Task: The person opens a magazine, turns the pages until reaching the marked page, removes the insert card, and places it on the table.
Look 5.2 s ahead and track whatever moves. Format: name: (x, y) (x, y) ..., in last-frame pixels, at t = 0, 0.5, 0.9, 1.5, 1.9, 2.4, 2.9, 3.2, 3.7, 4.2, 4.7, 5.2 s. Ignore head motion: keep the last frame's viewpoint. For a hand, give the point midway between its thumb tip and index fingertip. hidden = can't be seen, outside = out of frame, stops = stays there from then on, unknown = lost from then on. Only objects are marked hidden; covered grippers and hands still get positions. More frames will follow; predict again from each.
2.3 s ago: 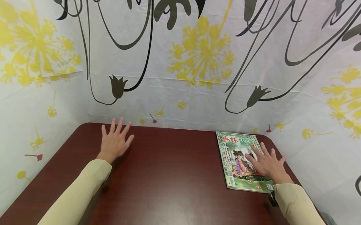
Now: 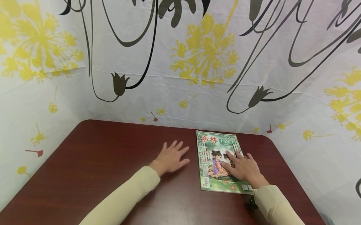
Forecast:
green illustrated magazine: (222, 161) (215, 159) (210, 159) (203, 158) (199, 158) (194, 157) (190, 157) (188, 156) stops
right hand: (227, 159) (221, 158) (216, 157) (210, 157) (210, 160) (210, 169) (212, 176) (210, 176) unknown

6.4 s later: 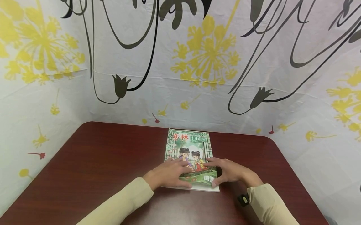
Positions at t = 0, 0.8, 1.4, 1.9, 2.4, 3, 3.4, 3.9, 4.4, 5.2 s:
green illustrated magazine: (189, 158) (189, 158) (189, 158) (189, 159) (190, 159) (189, 158) (186, 156) (178, 154) (174, 154) (171, 155)
left hand: (196, 178) (195, 179) (195, 178) (195, 165) (196, 162) (182, 161) (177, 165) (175, 164) (176, 164) (172, 163)
right hand: (211, 174) (213, 173) (214, 170) (225, 157) (217, 168) (213, 177) stops

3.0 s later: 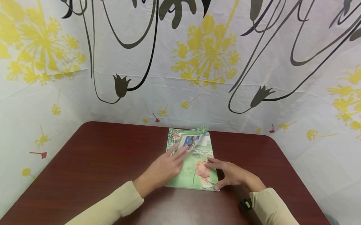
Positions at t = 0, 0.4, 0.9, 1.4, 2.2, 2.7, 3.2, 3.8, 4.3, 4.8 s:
green illustrated magazine: (190, 157) (187, 155) (178, 154) (174, 154) stops
left hand: (182, 161) (177, 164) (175, 164) (176, 163) (172, 162) (171, 162) (175, 160) (186, 167) (188, 174) (186, 173)

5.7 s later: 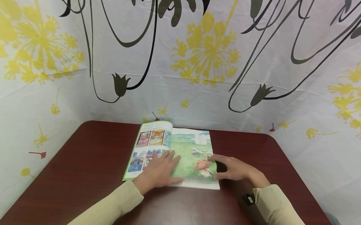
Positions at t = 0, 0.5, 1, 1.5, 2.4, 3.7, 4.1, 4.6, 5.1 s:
left hand: (185, 168) (184, 164) (187, 161) (185, 162) (179, 168) (172, 165) (172, 165) (173, 164) (180, 165)
right hand: (215, 167) (221, 165) (217, 168) (213, 171) (213, 176) (213, 176) (213, 176) (213, 175) (211, 174)

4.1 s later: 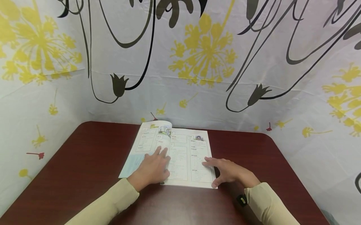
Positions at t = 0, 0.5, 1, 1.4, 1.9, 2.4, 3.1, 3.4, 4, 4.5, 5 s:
left hand: (170, 164) (171, 163) (178, 164) (185, 170) (183, 171) (182, 168) (185, 161) (184, 163) (178, 169) (177, 167) (172, 167)
right hand: (211, 175) (211, 174) (209, 173) (207, 171) (207, 170) (209, 167) (217, 156) (210, 168) (210, 174) stops

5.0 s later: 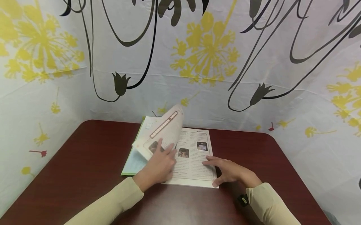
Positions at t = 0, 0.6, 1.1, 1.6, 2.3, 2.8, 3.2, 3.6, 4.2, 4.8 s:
left hand: (173, 167) (172, 166) (172, 164) (174, 163) (186, 166) (186, 173) (183, 170) (183, 168) (189, 160) (182, 166)
right hand: (211, 174) (211, 174) (212, 174) (212, 174) (211, 173) (209, 171) (208, 170) (212, 167) (217, 163) (212, 174)

